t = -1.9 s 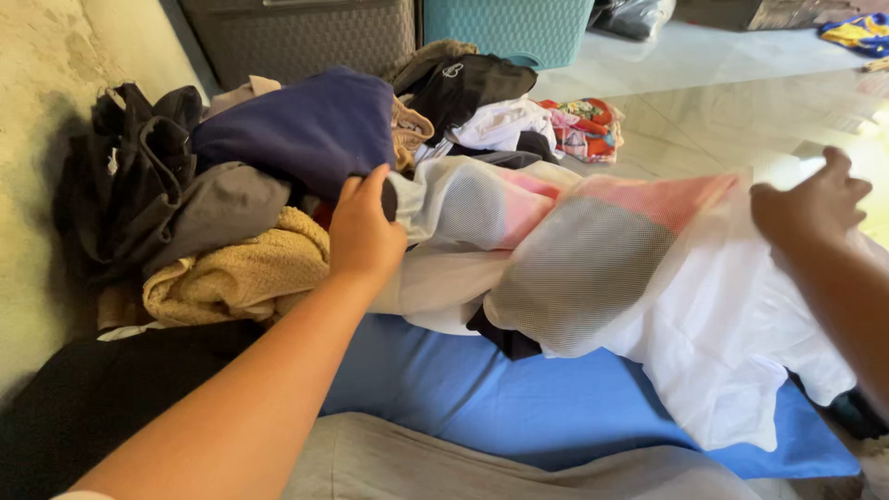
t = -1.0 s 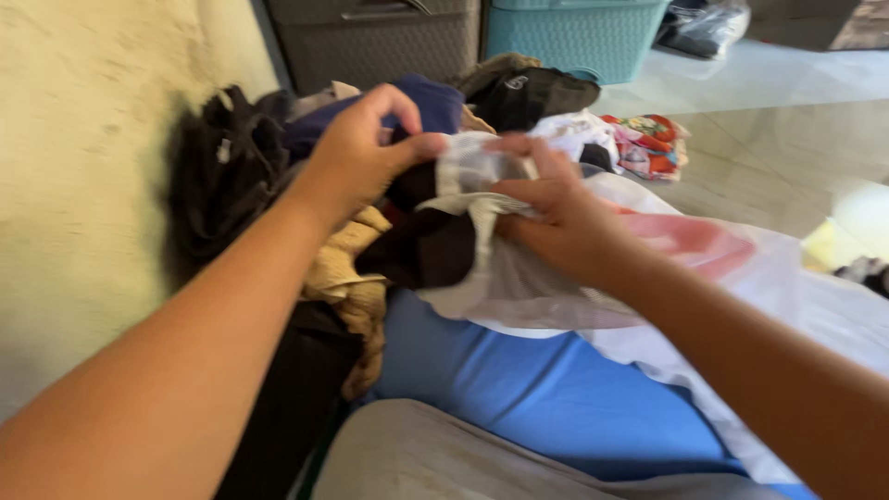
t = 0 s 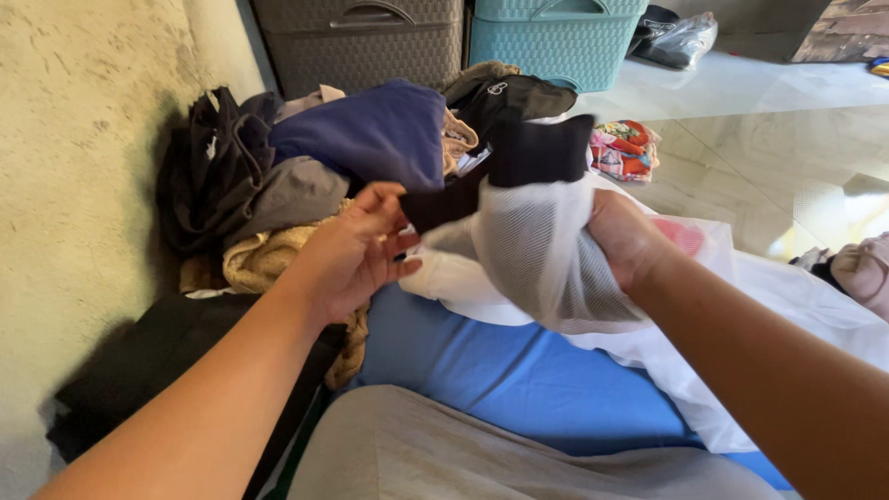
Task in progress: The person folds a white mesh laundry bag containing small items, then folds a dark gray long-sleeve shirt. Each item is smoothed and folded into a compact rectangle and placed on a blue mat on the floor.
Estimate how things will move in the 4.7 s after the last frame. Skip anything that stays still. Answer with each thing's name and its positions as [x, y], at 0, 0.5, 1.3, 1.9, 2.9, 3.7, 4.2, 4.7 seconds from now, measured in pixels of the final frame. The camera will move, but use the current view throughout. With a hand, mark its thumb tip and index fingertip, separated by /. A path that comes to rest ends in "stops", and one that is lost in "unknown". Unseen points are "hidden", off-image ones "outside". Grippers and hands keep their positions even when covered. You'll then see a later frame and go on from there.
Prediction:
white long-sleeve top with pink and gray mesh sleeves: [667, 312] [687, 307] [677, 302] [676, 302] [644, 302] [582, 329] [565, 322] [583, 294]
left hand: [409, 196]/[425, 198] [461, 226]/[466, 232] [447, 216]/[453, 236] [437, 241]/[434, 253] [397, 211]/[419, 242] [155, 213]/[184, 205] [143, 208]/[172, 189] [204, 145]/[214, 134]
right hand: [552, 192]/[523, 201] [549, 220]/[523, 224] [510, 256]/[487, 225] [494, 282]/[507, 261] [465, 217]/[455, 237] [653, 344]/[674, 276] [500, 465]/[479, 426] [691, 350]/[651, 303]

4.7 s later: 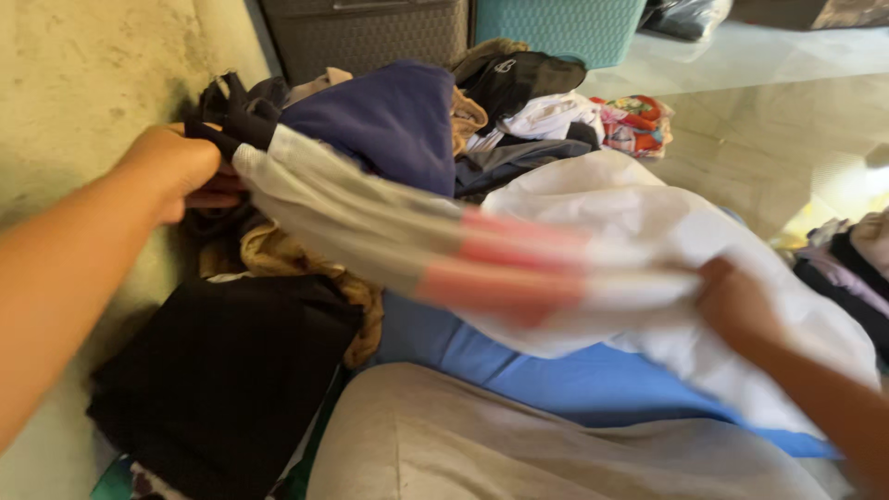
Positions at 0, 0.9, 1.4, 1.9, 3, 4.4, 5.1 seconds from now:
white long-sleeve top with pink and gray mesh sleeves: [597, 271] [630, 272] [590, 295] [596, 306] [617, 304] [591, 302] [581, 279]
left hand: [217, 127]/[227, 116] [327, 230]/[306, 225] [264, 258]/[266, 278] [250, 219]/[259, 206] [250, 153]/[257, 145] [268, 280]/[268, 277] [235, 216]/[227, 223]
right hand: [705, 327]/[664, 281] [769, 321]/[803, 304] [608, 350]/[595, 306] [635, 255]/[631, 260] [807, 371]/[775, 375] [637, 318]/[622, 285] [540, 347]/[535, 321]

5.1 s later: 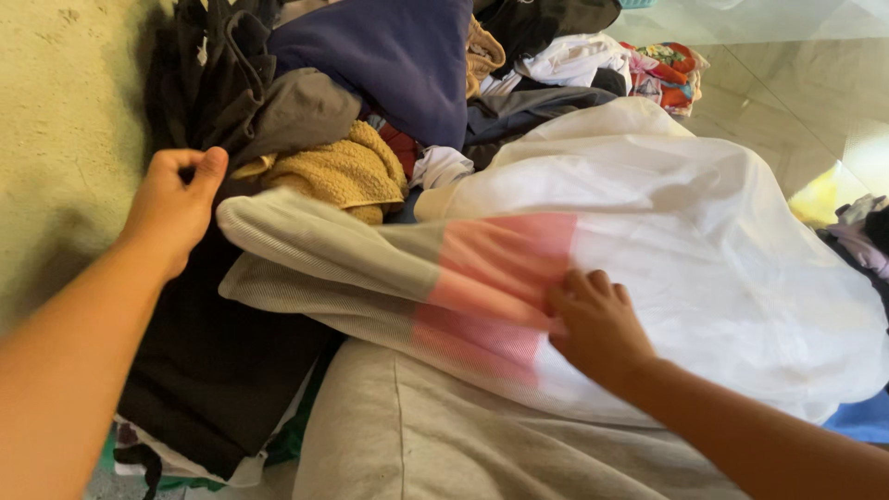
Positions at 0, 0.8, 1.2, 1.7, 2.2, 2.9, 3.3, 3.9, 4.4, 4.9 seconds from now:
white long-sleeve top with pink and gray mesh sleeves: [611, 264] [614, 270] [606, 283] [640, 284] [642, 279] [654, 279] [633, 281] [619, 268] [595, 251] [606, 262]
left hand: [226, 159]/[218, 166] [219, 271]/[233, 264] [272, 247]/[238, 239] [446, 182]/[429, 164] [570, 269]/[537, 226] [485, 261]/[497, 271] [652, 212]/[657, 219] [780, 445]/[733, 315] [672, 283]/[671, 272] [647, 354]/[652, 326]
right hand: [554, 331]/[552, 304] [566, 389]/[513, 363] [475, 351]/[466, 312] [415, 295]/[504, 191] [675, 336]/[666, 339] [624, 313]/[595, 285] [652, 327]/[601, 324] [772, 371]/[729, 367] [792, 352]/[748, 349] [785, 302]/[709, 295]

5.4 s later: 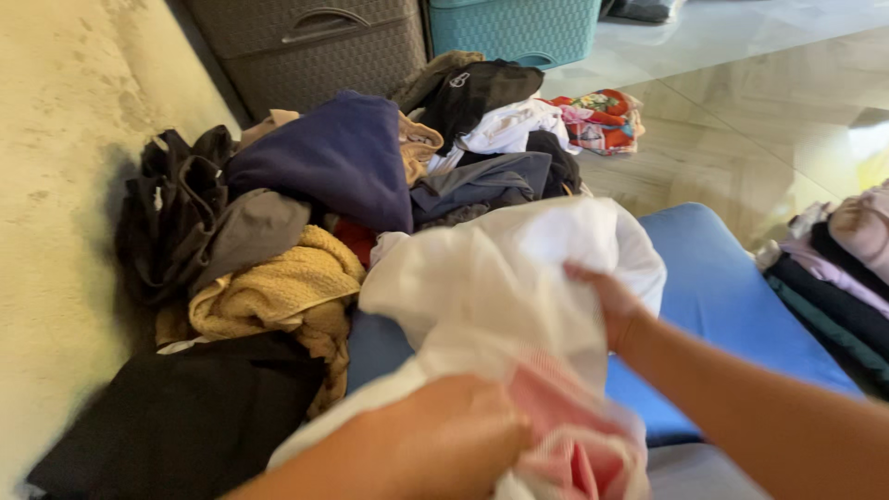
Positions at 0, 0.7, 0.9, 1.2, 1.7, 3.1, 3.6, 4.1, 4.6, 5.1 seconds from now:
white long-sleeve top with pink and gray mesh sleeves: [507, 326] [540, 314] [546, 317] [538, 313] [523, 292] [536, 339] [535, 336] [515, 327] [519, 292] [519, 298]
left hand: [486, 445]/[493, 446] [357, 337]/[405, 342] [399, 341]/[421, 334] [560, 239]/[551, 216] [680, 319]/[677, 278] [666, 200]/[652, 188] [540, 278]/[529, 276] [562, 249]/[555, 222] [532, 217]/[512, 215] [539, 267]/[528, 235]
right hand: [588, 228]/[547, 245] [601, 381]/[600, 412] [684, 283]/[696, 275] [675, 226]/[688, 207] [740, 257]/[717, 260] [756, 374]/[747, 393] [784, 309]/[784, 314] [711, 302]/[736, 313] [698, 237]/[726, 228] [590, 261]/[593, 228]

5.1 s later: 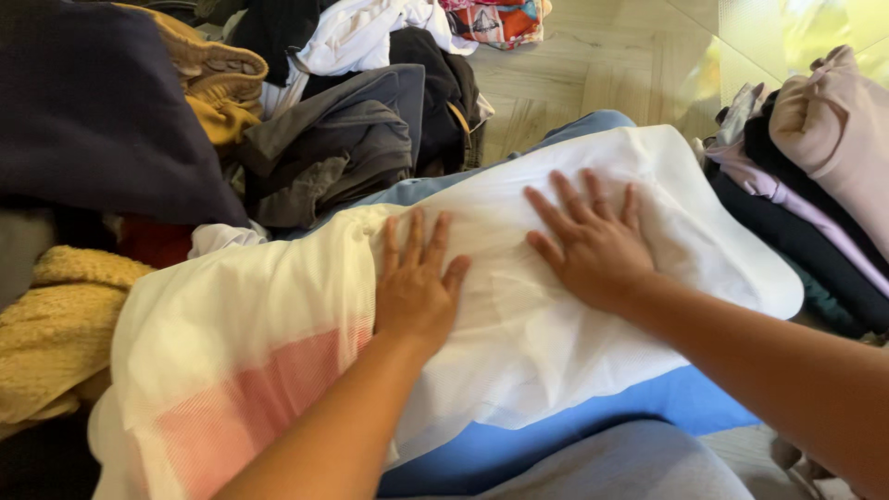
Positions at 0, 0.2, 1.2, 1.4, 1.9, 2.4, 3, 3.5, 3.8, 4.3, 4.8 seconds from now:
white long-sleeve top with pink and gray mesh sleeves: [444, 306] [448, 305] [464, 338] [447, 341] [453, 364] [504, 310] [526, 311] [503, 320] [512, 318] [506, 322] [442, 325]
left hand: [465, 257]/[443, 211] [442, 259]/[421, 218] [268, 410]/[295, 402] [254, 407]/[289, 385] [176, 367]/[213, 306] [492, 255]/[482, 246] [408, 179]/[392, 150] [364, 287]/[384, 304] [372, 286]/[325, 287] [525, 264]/[429, 255] [208, 311]/[242, 300]
right hand: [531, 238]/[531, 186] [576, 211]/[580, 167] [283, 407]/[249, 342] [271, 401]/[251, 333] [260, 321]/[235, 264] [514, 236]/[525, 217] [561, 307]/[537, 243] [507, 233]/[554, 226] [499, 255]/[518, 247] [554, 284]/[539, 277] [101, 373]/[134, 362]

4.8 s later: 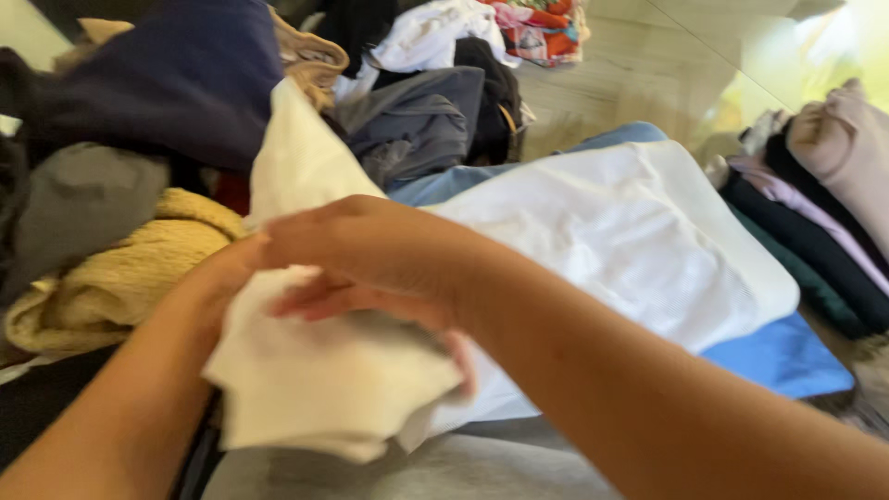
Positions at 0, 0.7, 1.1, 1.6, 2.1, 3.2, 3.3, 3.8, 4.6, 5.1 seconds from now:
white long-sleeve top with pink and gray mesh sleeves: [486, 271] [409, 305] [436, 303] [385, 319] [363, 342] [361, 302] [366, 312] [394, 318] [369, 320] [572, 309]
left hand: [286, 244]/[304, 246] [590, 240]/[565, 198] [619, 181]/[595, 199] [456, 248]/[429, 245] [415, 275]/[408, 234] [289, 280]/[302, 277] [286, 298]/[274, 293] [397, 298]/[349, 261] [312, 296]/[313, 312] [504, 253]/[527, 277]
right hand: [272, 232]/[266, 248] [684, 257]/[743, 256] [718, 253]/[699, 234] [448, 411]/[430, 350] [497, 302]/[522, 243] [340, 290]/[341, 221] [357, 316]/[348, 251] [360, 264]/[341, 228] [401, 318]/[455, 238] [672, 343]/[697, 250]

